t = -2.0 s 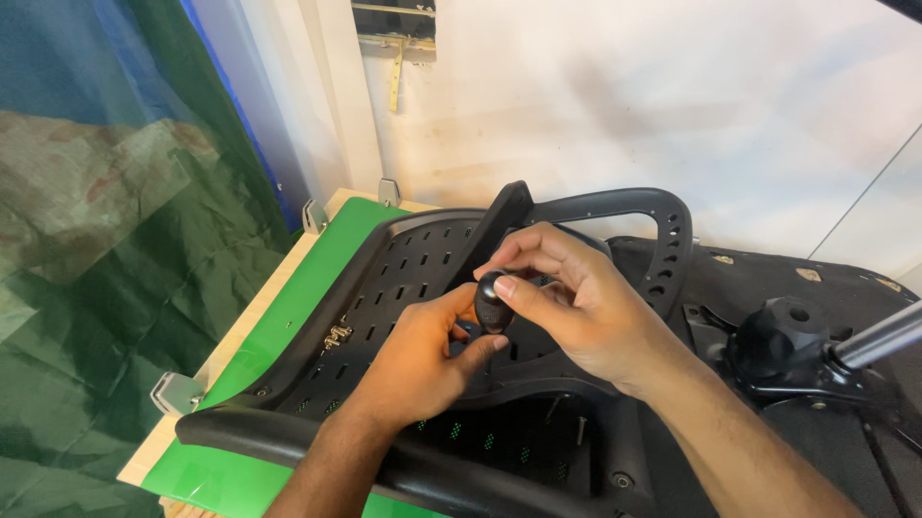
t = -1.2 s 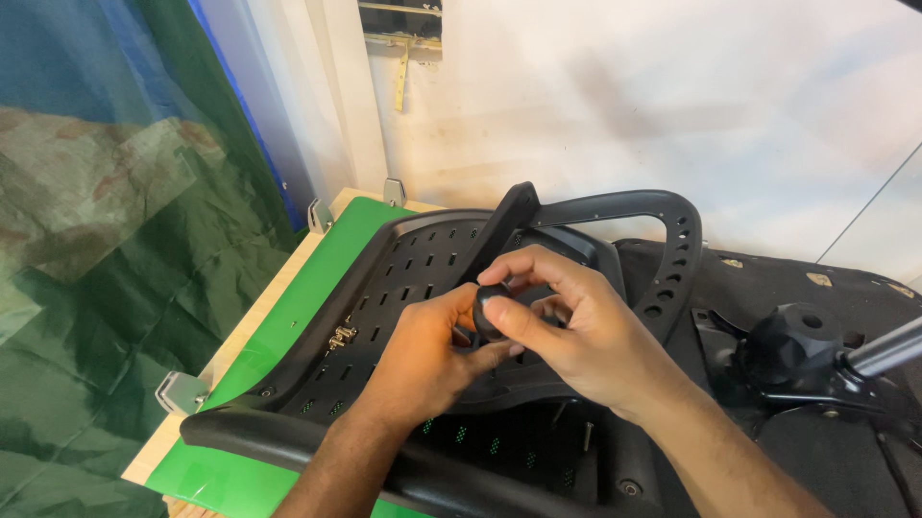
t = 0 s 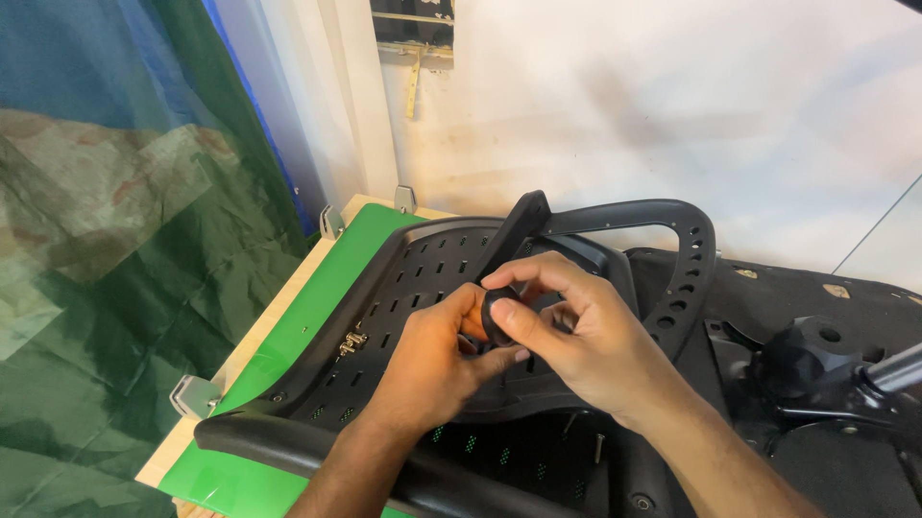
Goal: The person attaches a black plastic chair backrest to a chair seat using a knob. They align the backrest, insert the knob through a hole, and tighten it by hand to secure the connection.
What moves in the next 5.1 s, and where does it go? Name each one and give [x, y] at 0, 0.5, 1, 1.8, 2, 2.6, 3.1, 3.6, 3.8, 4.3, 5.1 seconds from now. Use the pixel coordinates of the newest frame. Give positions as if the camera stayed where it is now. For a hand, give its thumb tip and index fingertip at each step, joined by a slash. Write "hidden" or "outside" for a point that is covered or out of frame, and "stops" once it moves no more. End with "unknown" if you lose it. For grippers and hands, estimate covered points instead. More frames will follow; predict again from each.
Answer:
left hand: [524, 358]/[501, 320] [522, 357]/[509, 308] [520, 360]/[513, 314] [517, 353]/[500, 316] [523, 358]/[493, 322] [521, 357]/[484, 332] [522, 356]/[491, 325] [514, 361]/[507, 327] [517, 362]/[481, 336] [518, 360]/[505, 331] [524, 363]/[496, 332]
right hand: [497, 309]/[485, 297] [498, 309]/[487, 295] [509, 307]/[497, 283] [509, 303]/[494, 289] [500, 312]/[485, 301] [500, 317]/[487, 298] [499, 313]/[486, 294] [502, 311]/[491, 292] [498, 314]/[486, 300] [516, 308]/[501, 291] [511, 317]/[494, 295]

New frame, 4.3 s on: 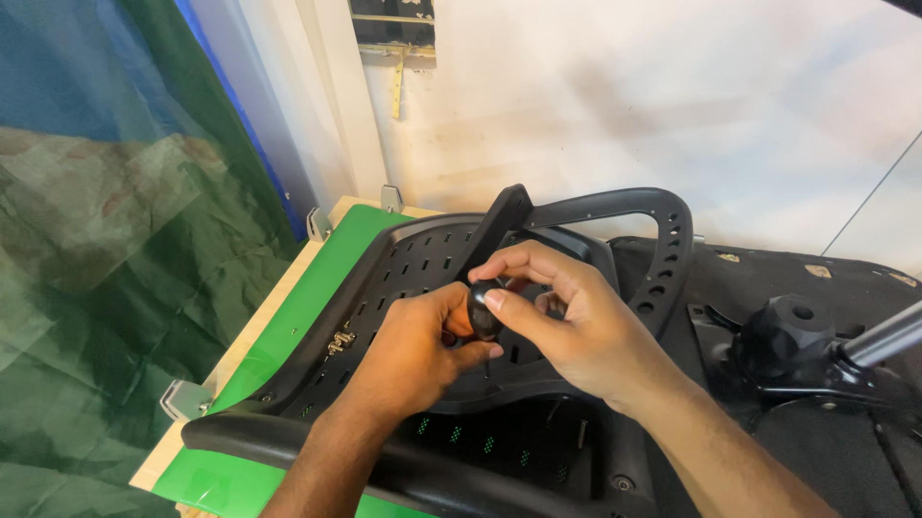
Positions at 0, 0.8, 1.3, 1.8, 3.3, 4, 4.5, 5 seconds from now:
left hand: [497, 353]/[484, 326] [504, 356]/[476, 327] [502, 357]/[480, 321] [500, 353]/[488, 324] [513, 349]/[475, 316] [524, 354]/[479, 315] [512, 353]/[479, 321] [508, 346]/[485, 321]

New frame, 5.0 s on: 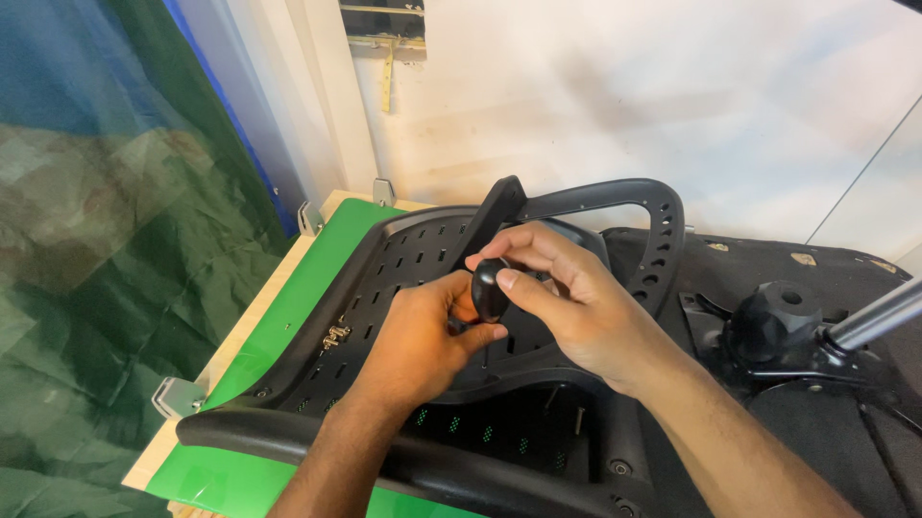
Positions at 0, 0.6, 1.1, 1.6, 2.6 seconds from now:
black-handled screwdriver: [490, 295] [492, 293] [496, 291] [493, 294] [576, 267]
left hand: [508, 334]/[484, 309] [514, 332]/[489, 300] [508, 330]/[493, 283] [510, 340]/[485, 302] [504, 394]/[498, 343]
right hand: [501, 276]/[482, 262] [499, 273]/[486, 255] [501, 276]/[486, 247] [495, 280]/[475, 261] [597, 245]/[587, 209]

